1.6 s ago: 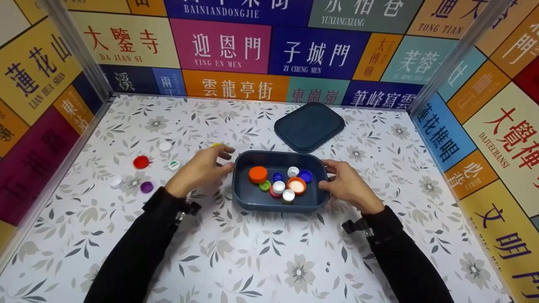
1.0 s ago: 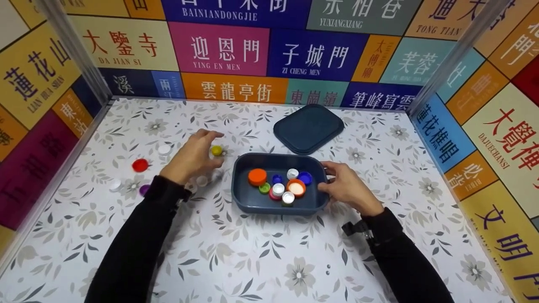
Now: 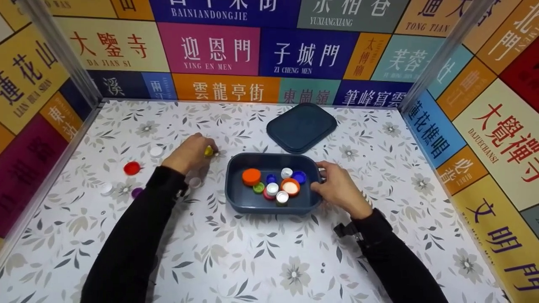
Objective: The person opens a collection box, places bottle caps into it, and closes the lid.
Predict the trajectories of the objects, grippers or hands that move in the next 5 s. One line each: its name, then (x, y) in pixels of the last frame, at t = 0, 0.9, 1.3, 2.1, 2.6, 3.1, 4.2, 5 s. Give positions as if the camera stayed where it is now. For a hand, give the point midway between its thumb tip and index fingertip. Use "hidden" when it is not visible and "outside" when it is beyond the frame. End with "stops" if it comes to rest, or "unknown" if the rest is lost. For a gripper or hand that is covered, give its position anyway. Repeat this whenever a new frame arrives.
yellow-green bottle cap: (209, 151) (211, 151) (237, 170) (239, 188) (241, 198) stops
left hand: (219, 153) (224, 151) (248, 171) (261, 191) (260, 178) (238, 151) (207, 161) (206, 162)

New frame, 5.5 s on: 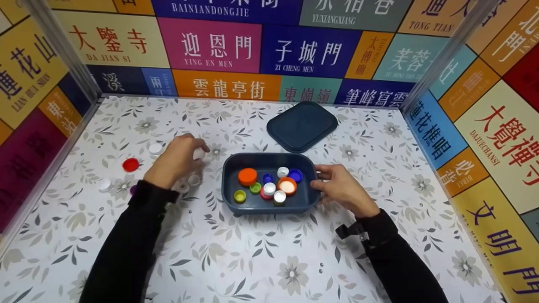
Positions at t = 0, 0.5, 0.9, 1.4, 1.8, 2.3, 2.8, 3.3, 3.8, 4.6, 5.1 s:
translucent bottle cap: (199, 154) (217, 157) (234, 170) (245, 184) (248, 191) stops
left hand: (211, 154) (229, 156) (244, 170) (255, 183) (257, 188) (258, 184) (251, 172) (224, 157) (192, 145) (169, 142) (167, 149)

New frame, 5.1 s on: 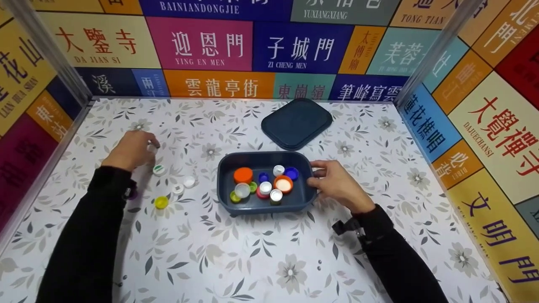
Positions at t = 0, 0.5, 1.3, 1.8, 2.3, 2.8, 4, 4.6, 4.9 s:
white bottle cap: (151, 147) (155, 146) (222, 160) (245, 181) (249, 188) stops
left hand: (161, 150) (165, 146) (233, 160) (254, 184) (257, 187) (256, 185) (208, 150) (163, 150) (142, 154)

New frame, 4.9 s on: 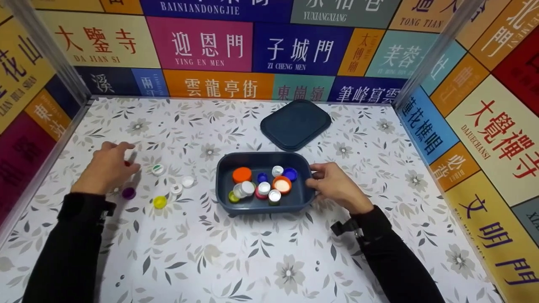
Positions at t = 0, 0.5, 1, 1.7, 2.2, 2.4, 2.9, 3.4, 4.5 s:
red bottle cap: (127, 164) (127, 164) (122, 163) (154, 156) (204, 159) (228, 170) (247, 189) (249, 203) (249, 203)
left hand: (141, 153) (132, 160) (131, 162) (169, 152) (218, 157) (241, 169) (258, 188) (261, 189) (244, 164)

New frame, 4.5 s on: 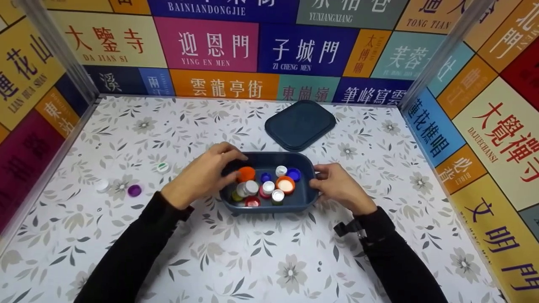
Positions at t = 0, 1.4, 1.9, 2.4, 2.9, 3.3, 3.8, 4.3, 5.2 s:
white bottle cap with green print: (163, 167) hidden hidden (166, 162) (165, 162) (168, 159) (177, 157) (195, 159) (241, 180)
left hand: (248, 163) (186, 151) (182, 159) (178, 161) (179, 161) (181, 156) (191, 153) (210, 155) (255, 179)

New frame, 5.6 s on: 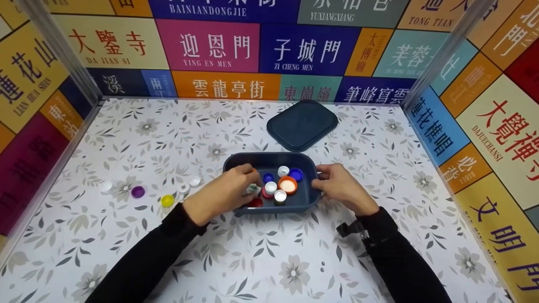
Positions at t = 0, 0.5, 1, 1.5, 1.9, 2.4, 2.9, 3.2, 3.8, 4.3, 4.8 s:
white bottle cap with green print: (252, 190) (255, 202) stops
white bottle cap: (195, 181) (195, 181) (195, 181) (195, 181) (195, 181) (195, 181) (195, 179) (194, 179) (203, 170) (229, 176) (250, 186)
left hand: (264, 187) (264, 187) (256, 176) (223, 157) (211, 173) (210, 182) (205, 182) (205, 180) (213, 169) (241, 178) (261, 187)

